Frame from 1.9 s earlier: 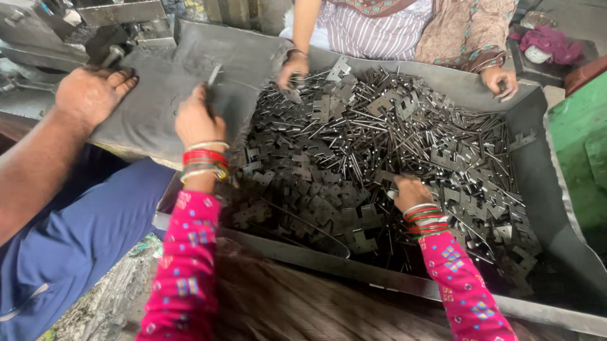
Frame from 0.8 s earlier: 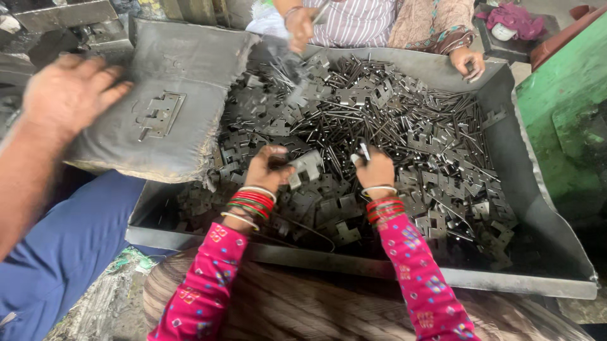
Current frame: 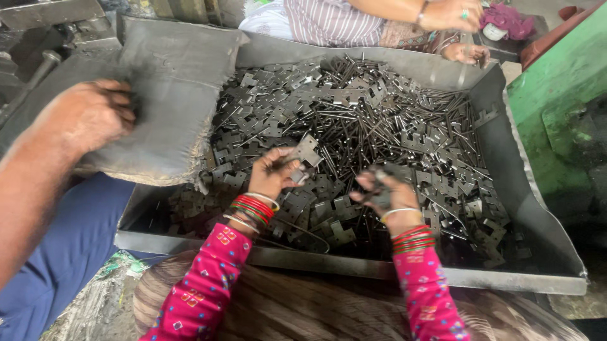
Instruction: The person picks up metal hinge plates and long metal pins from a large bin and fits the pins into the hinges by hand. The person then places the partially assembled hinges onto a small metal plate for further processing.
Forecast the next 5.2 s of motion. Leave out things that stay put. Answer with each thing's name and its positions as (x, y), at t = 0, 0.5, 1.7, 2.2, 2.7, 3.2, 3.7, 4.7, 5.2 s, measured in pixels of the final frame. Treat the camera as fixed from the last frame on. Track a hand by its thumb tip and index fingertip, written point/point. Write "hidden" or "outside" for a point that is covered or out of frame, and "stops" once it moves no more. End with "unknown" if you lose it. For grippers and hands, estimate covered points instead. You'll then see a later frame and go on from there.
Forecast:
steel hinge plate: (303, 156) (238, 100) (166, 114) (166, 114) (166, 114) (166, 114) (166, 114) hidden hidden
steel hinge plate: hidden hidden (322, 177) (287, 156) (316, 166) (295, 141) (255, 133) (175, 117) (175, 117)
steel hinge plate: hidden hidden hidden hidden hidden hidden hidden (344, 207) (336, 185)
hinge leaf with pin: hidden hidden (361, 173) (385, 175) (391, 186) hidden hidden hidden hidden
hinge leaf with pin: hidden hidden hidden hidden hidden hidden (398, 209) (443, 211) (492, 225)
left hand: (298, 162)/(298, 151) (224, 132)/(223, 122) (307, 184)/(306, 184) (280, 152)/(286, 147) (312, 167)/(313, 163) (280, 159)/(282, 138) (192, 116)/(175, 96) (343, 245)/(348, 224) (320, 178)/(319, 160)
right hand: (382, 170)/(375, 168) (350, 174)/(364, 167) (359, 184)/(367, 176) (380, 182)/(387, 176) (388, 171)/(377, 174) (383, 207)/(387, 192) (404, 222)/(394, 202) (434, 214)/(432, 208) (475, 213)/(477, 212)

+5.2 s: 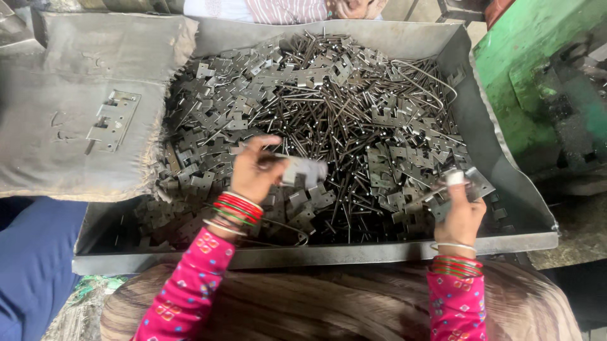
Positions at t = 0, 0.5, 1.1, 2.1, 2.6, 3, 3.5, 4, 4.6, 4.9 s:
steel hinge plate: (303, 172) (319, 178) (79, 105) (69, 169) (69, 169) (69, 169) (69, 169) (69, 169) hidden hidden
steel hinge plate: hidden hidden hidden hidden hidden hidden (270, 181) (241, 138) (305, 177) (207, 110)
hinge leaf with pin: (460, 192) (330, 185) hidden hidden hidden hidden hidden hidden hidden hidden
hinge leaf with pin: hidden hidden hidden hidden hidden hidden (324, 184) (391, 162) (316, 184) hidden
left hand: (285, 168)/(282, 148) (313, 194)/(309, 175) (85, 111)/(41, 91) (298, 220)/(297, 214) unknown
right hand: (443, 183)/(446, 181) (331, 189)/(324, 176) (366, 162)/(382, 159) (276, 160)/(283, 147) unknown

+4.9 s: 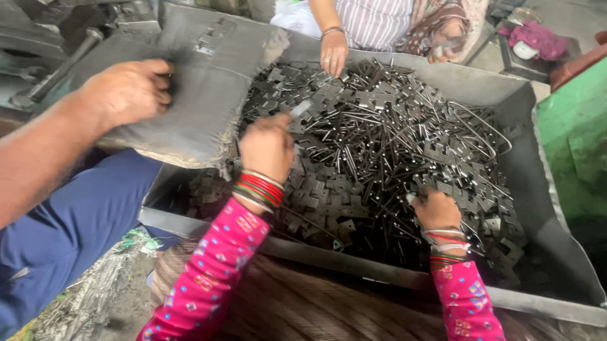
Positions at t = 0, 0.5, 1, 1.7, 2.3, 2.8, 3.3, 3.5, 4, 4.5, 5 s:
steel hinge plate: (302, 109) (192, 104) (192, 104) (192, 104) (192, 104) (192, 104) (192, 104) (192, 104) hidden hidden hidden
steel hinge plate: hidden hidden hidden (349, 164) (370, 169) (309, 117) (196, 99) (204, 101) stops
steel hinge plate: hidden hidden hidden hidden hidden hidden hidden hidden (351, 227) (312, 152) (372, 186)
hinge leaf with pin: hidden (426, 196) (491, 219) (465, 222) hidden hidden hidden hidden hidden hidden hidden
hinge leaf with pin: hidden hidden hidden hidden hidden (452, 203) (444, 218) (460, 210) (425, 217) (480, 234) (386, 199)
left hand: (282, 135)/(287, 122) (253, 108)/(245, 87) (346, 216)/(349, 201) (332, 159)/(339, 161) (344, 186)/(344, 166) (290, 138)/(295, 129) (164, 86)/(150, 81) (258, 107)/(250, 105) (350, 225)/(350, 211) (315, 140)/(306, 151) (360, 203)/(359, 184)
right hand: (411, 192)/(421, 188) (412, 204)/(422, 203) (529, 219)/(496, 205) (491, 206)/(480, 209) (400, 212)/(408, 198) (447, 211)/(448, 197) (461, 216)/(453, 205) (508, 207)/(480, 202) (419, 219)/(426, 212) (491, 218)/(484, 216) (390, 204)/(381, 190)

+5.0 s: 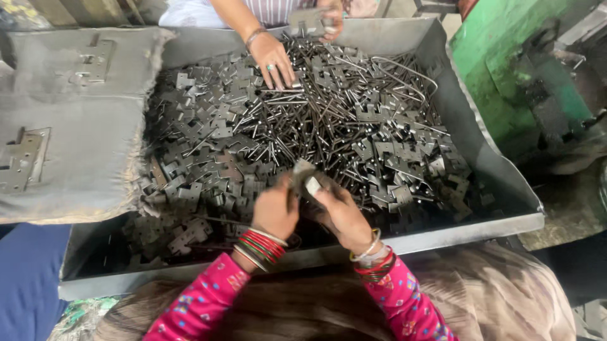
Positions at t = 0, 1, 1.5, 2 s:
steel hinge plate: (303, 177) (65, 136) (70, 148) hidden
notched hinge leaf: hidden (372, 195) (434, 192) (334, 192)
left hand: (296, 198)/(290, 179) (68, 144)/(48, 120) (294, 216)/(289, 211) (292, 220)/(280, 198)
right hand: (321, 191)/(312, 179) (394, 180)/(386, 178) (458, 177)/(437, 171) (337, 204)/(339, 190)

